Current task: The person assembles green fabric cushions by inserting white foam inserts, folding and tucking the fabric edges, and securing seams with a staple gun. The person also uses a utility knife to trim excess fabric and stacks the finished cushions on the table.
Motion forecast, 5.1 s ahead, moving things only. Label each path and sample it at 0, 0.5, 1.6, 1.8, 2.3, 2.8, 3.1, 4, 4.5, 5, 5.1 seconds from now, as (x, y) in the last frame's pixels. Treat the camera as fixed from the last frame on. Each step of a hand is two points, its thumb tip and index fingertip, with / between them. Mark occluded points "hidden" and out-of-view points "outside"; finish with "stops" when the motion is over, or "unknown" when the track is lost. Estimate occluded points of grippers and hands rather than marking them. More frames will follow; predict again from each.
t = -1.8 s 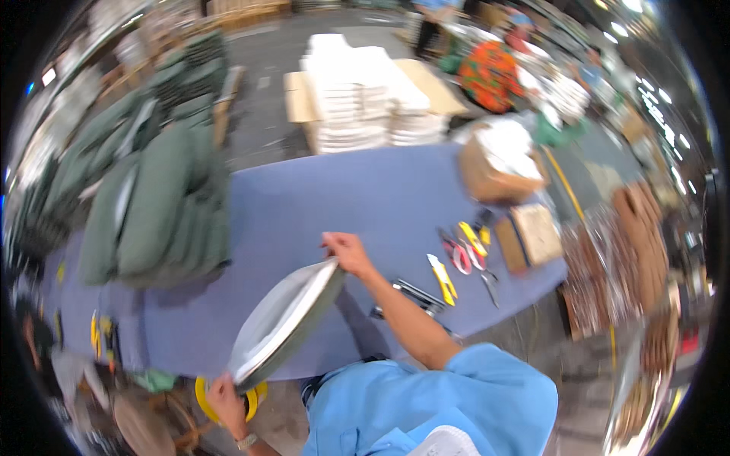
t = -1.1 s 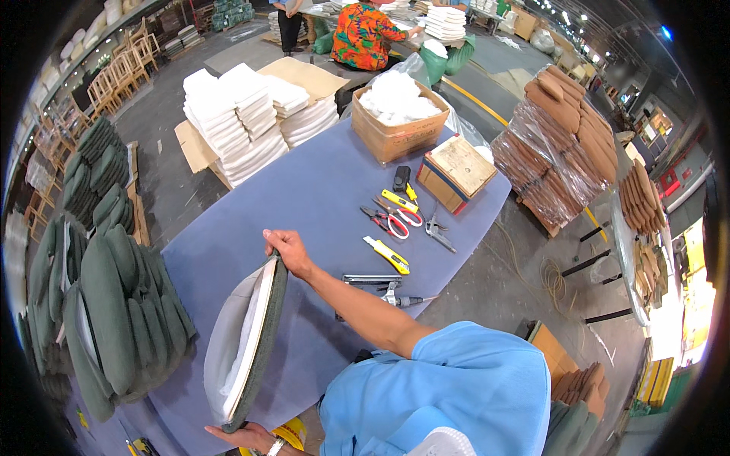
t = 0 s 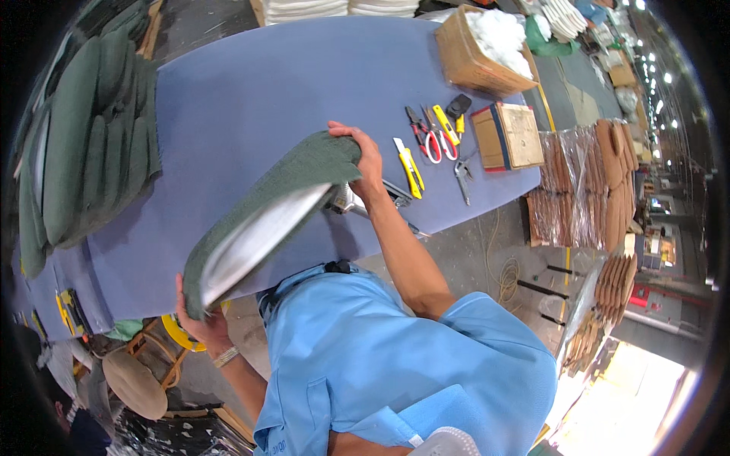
green fabric cushion: (269, 217) (261, 215) (247, 195) (267, 222) (243, 265) (245, 290) (252, 286) (249, 278) (283, 290) (272, 286) (271, 288)
yellow and blue screwdriver: (460, 125) (458, 130) (396, 184) (397, 178) (416, 188) (414, 210) (385, 307) (256, 334) (231, 328) (217, 338) hidden
left hand: (179, 295)/(181, 273) (158, 268)/(159, 254) (154, 239)/(164, 230) (163, 268)/(163, 248) (184, 296)/(194, 286) (232, 321)/(217, 315) (213, 301)/(208, 297) (214, 299)/(209, 293) (210, 298)/(203, 291) (212, 302)/(194, 289) (213, 303)/(195, 289)
right hand: (353, 130)/(330, 135) (459, 130)/(467, 130) (384, 182)/(379, 186) (386, 177)/(380, 183) (414, 191)/(410, 178) (420, 198)/(413, 194) (402, 307)/(392, 287) (251, 330)/(248, 315) (205, 322)/(211, 316) (190, 336)/(197, 327) (185, 334)/(193, 326)

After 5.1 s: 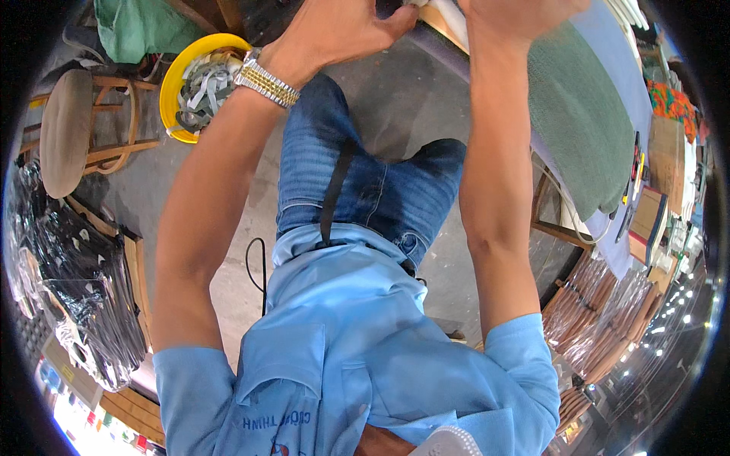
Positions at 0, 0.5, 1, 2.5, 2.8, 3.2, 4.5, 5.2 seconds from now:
green fabric cushion: (568, 103) (572, 101) (564, 96) (566, 83) (566, 78) (565, 69) (557, 84) (567, 65)
left hand: (409, 9)/outside (405, 3)/outside (412, 3)/outside (407, 5)/outside (404, 12)/outside (406, 11)/outside outside outside

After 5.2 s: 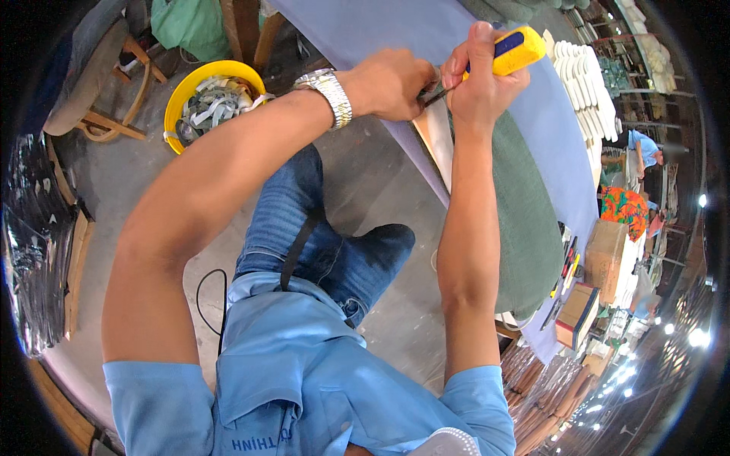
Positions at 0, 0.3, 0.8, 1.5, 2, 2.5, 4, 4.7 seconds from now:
green fabric cushion: (517, 188) (519, 196) (513, 213) (512, 211) (496, 209) (492, 161) (498, 219) (507, 214)
yellow and blue screwdriver: (496, 62) (514, 77) (512, 105) (504, 68) (494, 81) (492, 218) hidden (542, 124)
left hand: (415, 104)/(415, 92) (426, 107)/(427, 89) (421, 93)/(418, 89) (420, 105)/(419, 89) (414, 102)/(414, 89) (423, 97)/(425, 89) (406, 100)/(409, 78) (411, 114)/(429, 87)
right hand: (477, 22)/(471, 41) (507, 37)/(490, 61) (517, 70)/(492, 93) (487, 35)/(484, 55) (468, 44)/(463, 60) (501, 222)/(497, 183) (501, 37)/(495, 52) (550, 102)/(536, 96)

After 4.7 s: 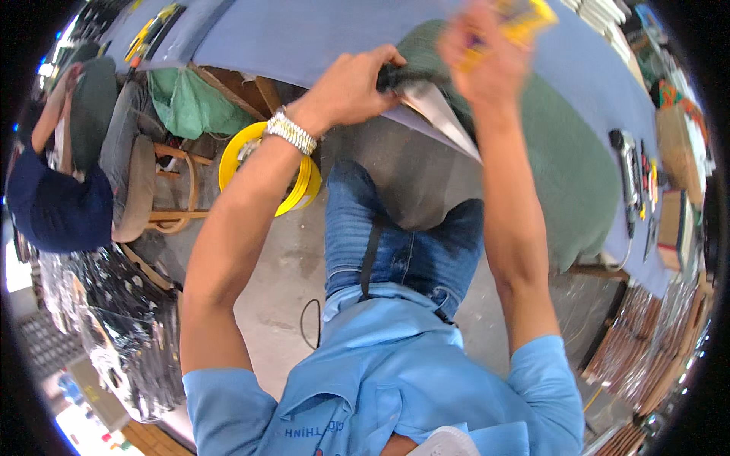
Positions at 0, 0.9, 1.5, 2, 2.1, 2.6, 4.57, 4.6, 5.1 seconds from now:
green fabric cushion: (542, 142) (494, 130) (621, 132) (561, 95) (556, 86) (487, 94) (487, 63) (484, 61) (473, 56)
yellow and blue screwdriver: (508, 32) (624, 143) (640, 169) stops
left hand: (399, 97)/(401, 64) (374, 53)/(373, 55) outside (526, 43)/(526, 31) (520, 34)/(521, 20) (483, 49)/(484, 24) outside outside outside
right hand: (481, 4)/(469, 9) (620, 149)/(624, 148) (636, 283)/(677, 247) (499, 225)/(561, 127) (500, 197)/(550, 102) (534, 21)/(521, 9) (615, 82)/(597, 81) (611, 84)/(595, 86) (587, 55)/(582, 70)

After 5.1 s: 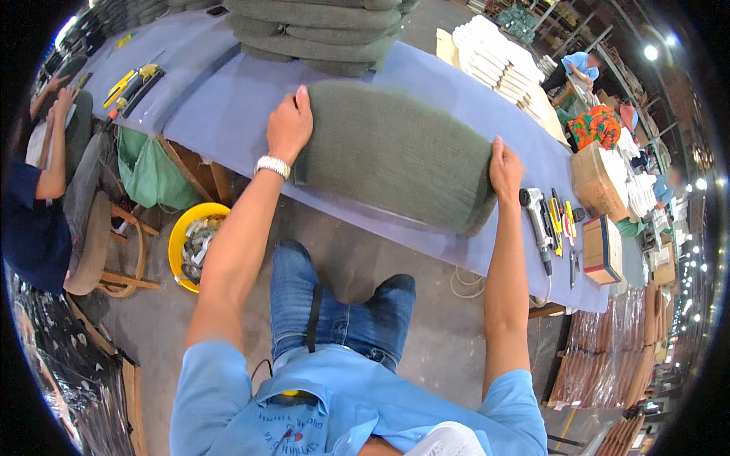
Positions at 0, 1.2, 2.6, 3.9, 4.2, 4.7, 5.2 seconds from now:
green fabric cushion: (396, 154) (385, 162) (375, 194) (361, 61) outside outside outside
left hand: (306, 91)/(299, 101) (323, 135)/(306, 115) (300, 160)/(286, 144) outside/(243, 13) unknown
right hand: (495, 137)/(492, 149) (452, 173)/(458, 151) (466, 191)/(464, 183) (542, 85)/(531, 95) unknown

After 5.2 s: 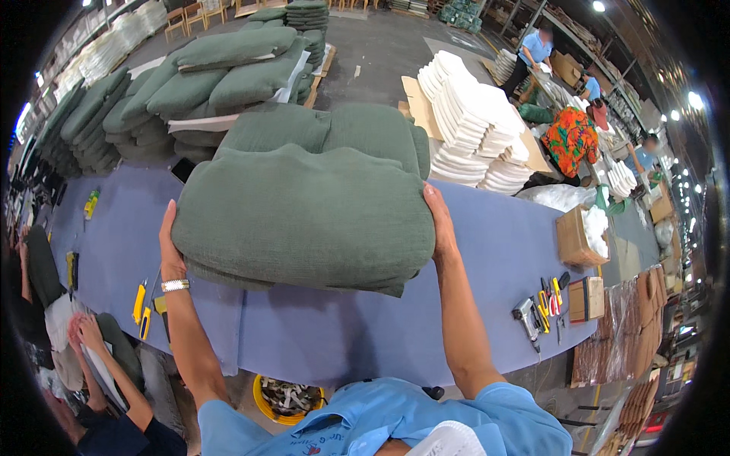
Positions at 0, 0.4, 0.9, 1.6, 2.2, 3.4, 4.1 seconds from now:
green fabric cushion: (303, 217) (301, 219) (303, 179) (315, 204) stops
green fabric cushion: (236, 49) (236, 49) (236, 49) (236, 49) (236, 49) (564, 75) (560, 338)
left hand: (172, 203)/(188, 197) (172, 213)/(182, 207) (179, 172)/(194, 161) (209, 265)/(203, 259) (230, 304)/(219, 293) (224, 288)/(215, 279) (418, 291)/(418, 281)
right hand: (430, 190)/(424, 184) (428, 199)/(419, 189) (448, 184)/(436, 177) (456, 183)/(456, 172) (296, 53)/(302, 47) unknown

